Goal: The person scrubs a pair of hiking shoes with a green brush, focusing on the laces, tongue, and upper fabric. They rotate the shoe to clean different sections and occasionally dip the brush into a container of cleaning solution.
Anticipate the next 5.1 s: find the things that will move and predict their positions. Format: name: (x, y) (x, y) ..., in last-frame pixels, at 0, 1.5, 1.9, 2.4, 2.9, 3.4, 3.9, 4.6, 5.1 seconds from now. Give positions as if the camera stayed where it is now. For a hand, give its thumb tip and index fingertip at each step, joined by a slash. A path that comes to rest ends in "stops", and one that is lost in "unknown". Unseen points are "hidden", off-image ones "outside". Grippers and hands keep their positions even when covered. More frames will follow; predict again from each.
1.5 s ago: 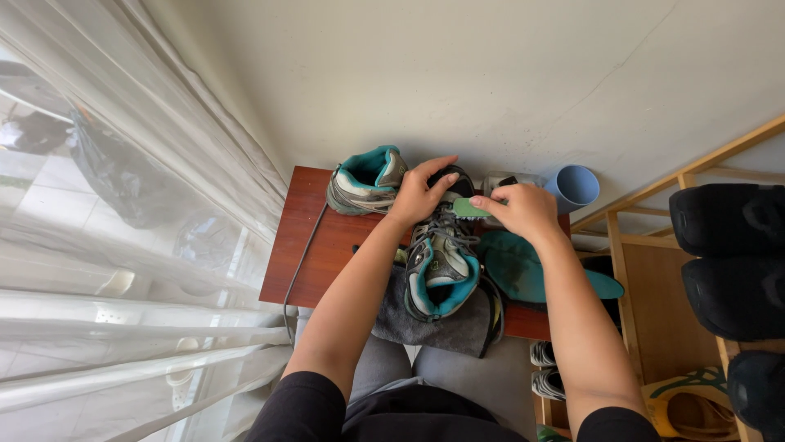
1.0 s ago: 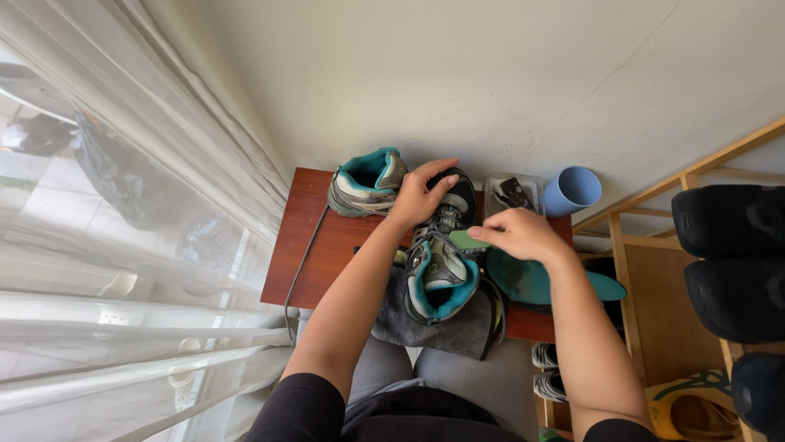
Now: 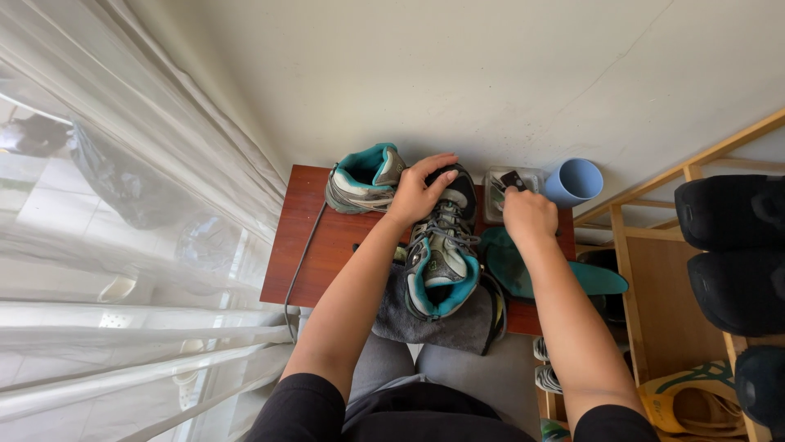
green scrub brush: hidden (468, 252) (466, 218) (461, 238) (465, 225) (475, 217) (505, 229) (484, 254) (485, 231)
left hand: (453, 169)/(458, 155) (452, 169)/(457, 156) (453, 171)/(458, 157) (451, 169)/(458, 156) (452, 169)/(458, 156) (453, 171)/(459, 158) (450, 204)/(454, 178) (439, 237)/(452, 223) (435, 260)/(441, 234)
right hand: (507, 202)/(515, 203) (479, 256)/(473, 248) (473, 227)/(476, 220) (469, 250)/(468, 240) (471, 234)/(472, 225) (487, 225)/(483, 215) (519, 235)/(514, 223) (471, 258)/(487, 255) (474, 222)/(484, 235)

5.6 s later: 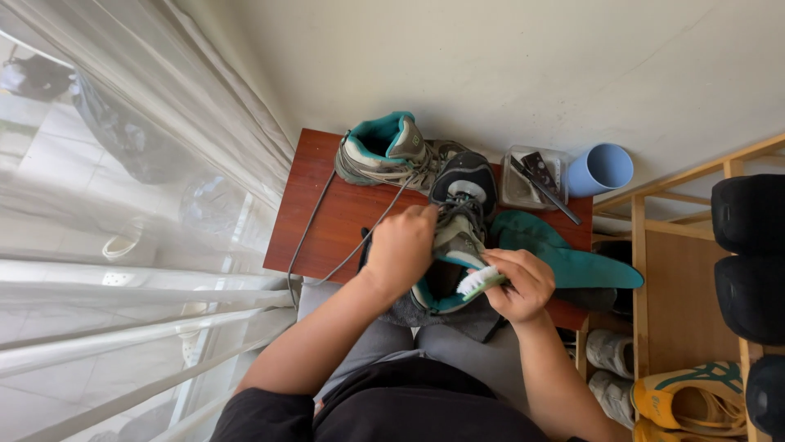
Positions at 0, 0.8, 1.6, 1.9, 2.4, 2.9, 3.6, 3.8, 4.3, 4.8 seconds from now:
green scrub brush: (483, 281) (501, 303) (505, 300) (508, 300) (515, 302) (500, 222) (491, 236) (488, 249) (486, 245) (477, 274)
left hand: (423, 232)/(429, 224) (422, 231)/(431, 234) (464, 260)/(436, 241) (454, 267)/(437, 239) (465, 279)/(434, 240) (469, 279)/(435, 242) (461, 265)/(433, 294) (447, 257)/(424, 265) (469, 285)/(439, 251) (454, 237)/(449, 230)
right hand: (474, 265)/(483, 260) (508, 280)/(504, 275) (505, 282)/(505, 274) (505, 288)/(510, 276) (495, 286)/(508, 275) (506, 220)/(508, 205) (489, 236)/(498, 223) (489, 249)/(502, 235) (484, 249)/(497, 234) (474, 299)/(472, 241)

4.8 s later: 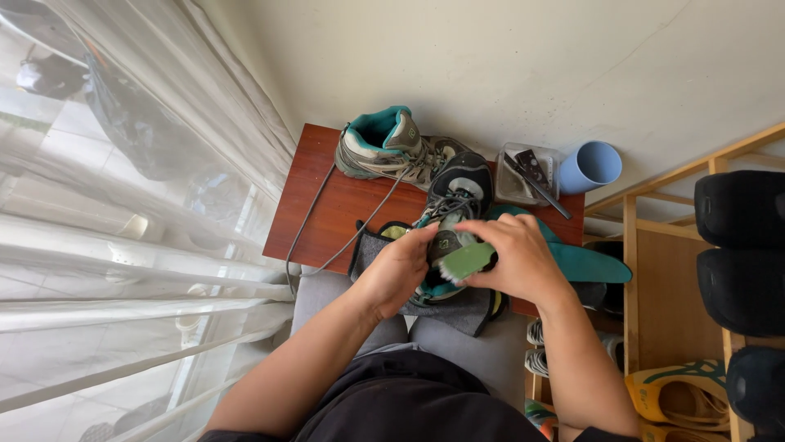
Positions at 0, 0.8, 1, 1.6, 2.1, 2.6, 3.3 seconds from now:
green scrub brush: (469, 260) (496, 299) (549, 269) (583, 231) (463, 204) (458, 223) (474, 201)
grey and teal hiking shoe: (453, 225) (465, 221) (442, 201) (440, 207) (424, 206) stops
left hand: (443, 218)/(442, 216) (452, 242)/(435, 226) (446, 248)/(424, 219) (424, 249)/(423, 216) (445, 228)/(426, 215) (447, 218)/(443, 219) (447, 223)/(445, 217)
right hand: (465, 285)/(464, 228) (466, 289)/(488, 248) (516, 264)/(557, 220) (577, 228)/(573, 215) (462, 213)/(481, 202) (473, 232)/(467, 215) (478, 215)/(485, 196)

